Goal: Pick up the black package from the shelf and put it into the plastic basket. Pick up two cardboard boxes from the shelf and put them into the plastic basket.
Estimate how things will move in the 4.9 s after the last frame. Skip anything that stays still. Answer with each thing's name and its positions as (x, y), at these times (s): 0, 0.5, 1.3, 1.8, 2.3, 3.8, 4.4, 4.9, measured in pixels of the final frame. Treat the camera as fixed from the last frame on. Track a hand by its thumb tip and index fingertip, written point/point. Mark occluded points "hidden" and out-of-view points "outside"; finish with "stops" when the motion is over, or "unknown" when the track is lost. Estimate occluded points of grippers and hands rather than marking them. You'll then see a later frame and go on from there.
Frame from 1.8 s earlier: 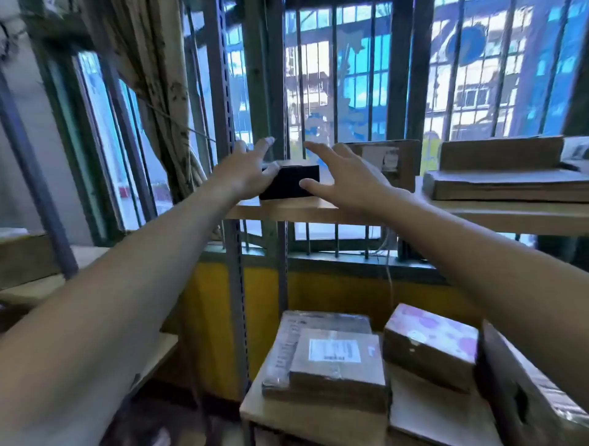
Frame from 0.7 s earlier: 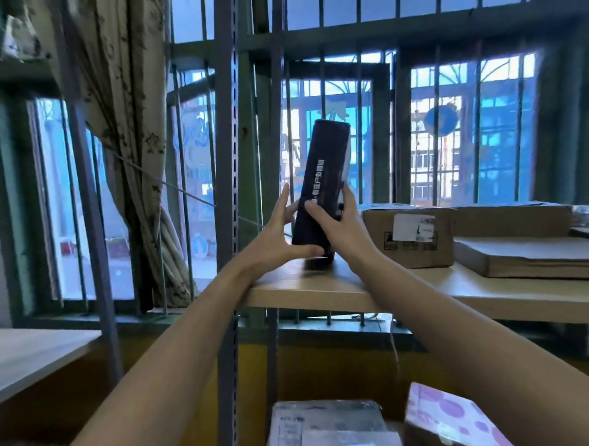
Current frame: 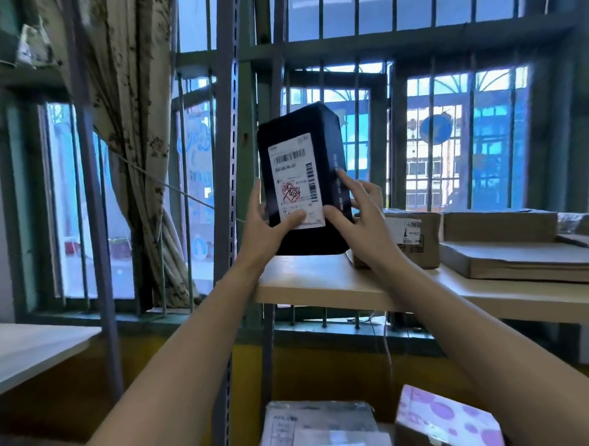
black package with white label: (304, 179) (328, 181) hidden hidden hidden outside outside hidden
left hand: (305, 215)/(267, 179) (287, 198)/(272, 154) outside unknown
right hand: (325, 204)/(336, 166) (375, 199)/(374, 157) unknown

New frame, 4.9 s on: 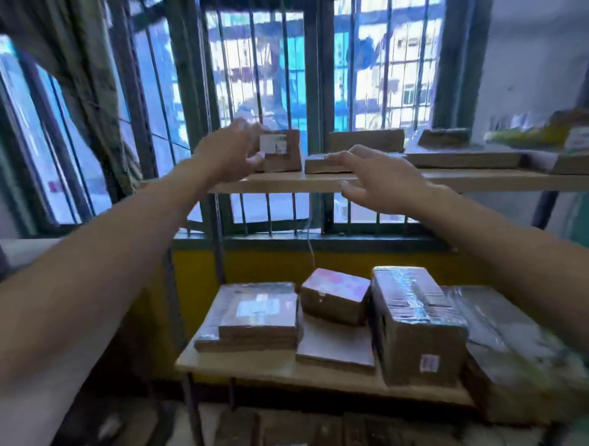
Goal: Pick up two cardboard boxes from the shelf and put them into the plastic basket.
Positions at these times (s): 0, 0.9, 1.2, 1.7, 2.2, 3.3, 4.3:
large taped cardboard box with end label: (276, 151) (273, 150) (273, 110) (279, 112) (270, 112) (266, 154) (254, 153)
medium taped brown box: (365, 142) (365, 142) (365, 142) (365, 142) (365, 142) (365, 142) (362, 93)
left hand: (264, 155)/(262, 133) (261, 127)/(252, 122) (263, 134)/(261, 118) (264, 114)/(268, 104) (259, 115)/(257, 123) (253, 122)/(252, 123) (319, 80)/(309, 73)
right hand: (335, 182)/(325, 150) (285, 126)/(287, 126) (290, 136)/(285, 109) (277, 107)/(284, 114) (289, 125)/(284, 111) (290, 116)/(290, 114) (382, 109)/(382, 107)

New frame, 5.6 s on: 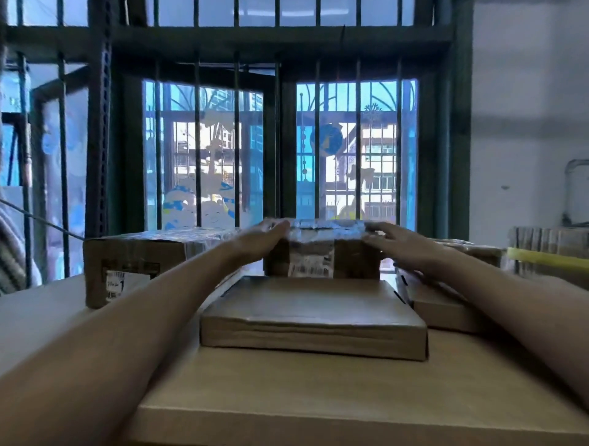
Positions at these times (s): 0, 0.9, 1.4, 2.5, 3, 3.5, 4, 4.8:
medium taped brown box: (322, 250) (310, 254) (310, 247) (311, 291) stops
flat cardboard box with red stamp mid-label: (313, 315) (313, 315) (313, 315) (314, 236) (328, 182) (347, 193) (304, 207) (318, 213)
flat cardboard box with red stamp at label bottom: (442, 303) (442, 303) (442, 303) (442, 303) (442, 303) (442, 303) (469, 272) (439, 230)
left hand: (290, 218)/(287, 219) (279, 249)/(266, 229) (271, 235)/(258, 212) (247, 203)/(238, 176) (254, 194)/(201, 146) (321, 200)/(310, 177) (289, 229)/(272, 204) (295, 235)/(280, 206)
right hand: (360, 232)/(358, 219) (345, 257)/(340, 220) (352, 239)/(347, 215) (392, 199)/(384, 195) (427, 195)/(432, 138) (467, 209)/(456, 177) (503, 286)/(468, 243) (501, 272)/(519, 201)

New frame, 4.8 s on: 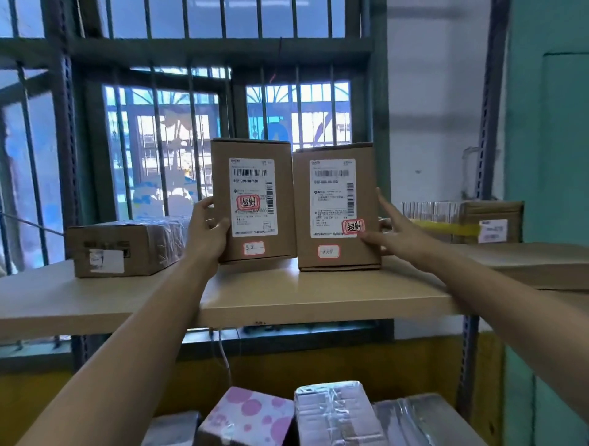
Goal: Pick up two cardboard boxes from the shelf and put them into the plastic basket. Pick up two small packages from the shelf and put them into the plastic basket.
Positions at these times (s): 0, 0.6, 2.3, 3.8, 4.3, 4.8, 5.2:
flat cardboard box with red stamp mid-label: (253, 200) (398, 218) outside hidden hidden hidden hidden
flat cardboard box with red stamp at label bottom: (337, 207) outside outside outside hidden hidden hidden
left hand: (227, 215)/(217, 196) (340, 261)/(332, 232) outside outside outside/(454, 408) (274, 267)/(276, 229) (290, 231)/(298, 210)
right hand: (357, 231)/(373, 185) outside outside outside outside (371, 272)/(361, 236) (342, 229)/(341, 207)

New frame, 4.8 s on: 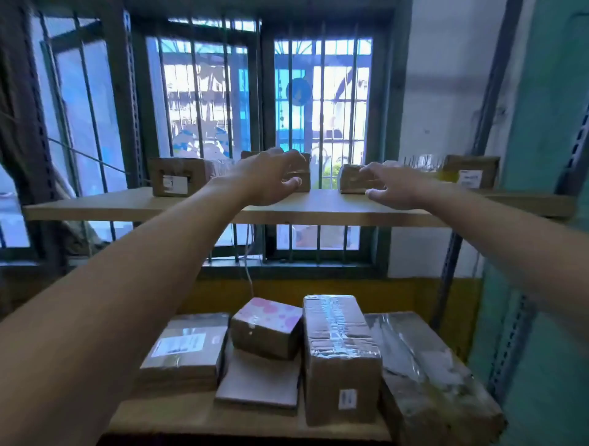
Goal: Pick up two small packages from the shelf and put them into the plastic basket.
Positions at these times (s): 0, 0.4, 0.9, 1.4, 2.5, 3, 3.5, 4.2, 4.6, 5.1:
small tape-wrapped brown package: (357, 178) (356, 179) (362, 182) (352, 185) (337, 184) (338, 165) (334, 173) (346, 176) (329, 177) (331, 177)
flat cardboard box with red stamp at label top: (525, 202) (525, 202) (525, 202) (525, 202) (525, 202) (525, 202) (525, 202) (493, 204) (436, 206) (426, 152)
left hand: (300, 181)/(302, 159) (309, 170)/(316, 155) (319, 177)/(323, 156) (338, 160)/(340, 153) (327, 167)/(319, 161) (324, 157)/(324, 150) (322, 163)/(318, 151) (335, 167)/(331, 144) (316, 168)/(312, 144) (316, 169)/(311, 144)
right hand: (363, 193)/(360, 171) (349, 172)/(350, 156) (364, 173)/(355, 166) (368, 155)/(372, 160) (333, 171)/(334, 153) (340, 183)/(351, 135) (344, 188)/(340, 145) (396, 203)/(401, 195) (407, 222)/(400, 185) (425, 110)/(456, 84)

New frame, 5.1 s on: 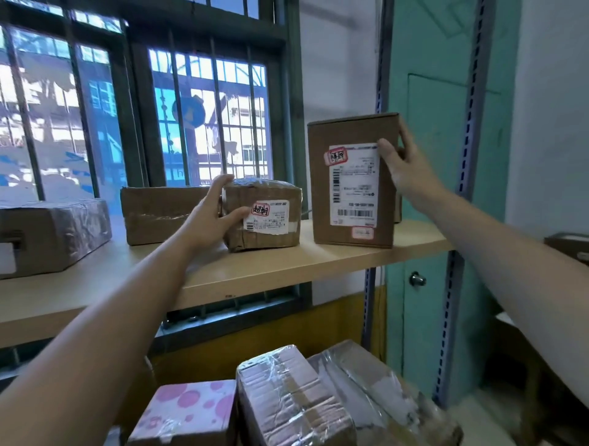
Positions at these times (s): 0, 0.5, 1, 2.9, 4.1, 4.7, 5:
small tape-wrapped brown package: (262, 215) (262, 214) (379, 206) outside hidden hidden hidden
flat cardboard box with red stamp at label top: (354, 181) (333, 183) (482, 203) outside outside stops
left hand: (248, 208)/(236, 177) (246, 208)/(237, 176) (359, 189)/(354, 160) outside outside outside outside
right hand: (374, 140)/(394, 116) (356, 220)/(367, 182) (530, 249)/(535, 229) outside outside outside outside

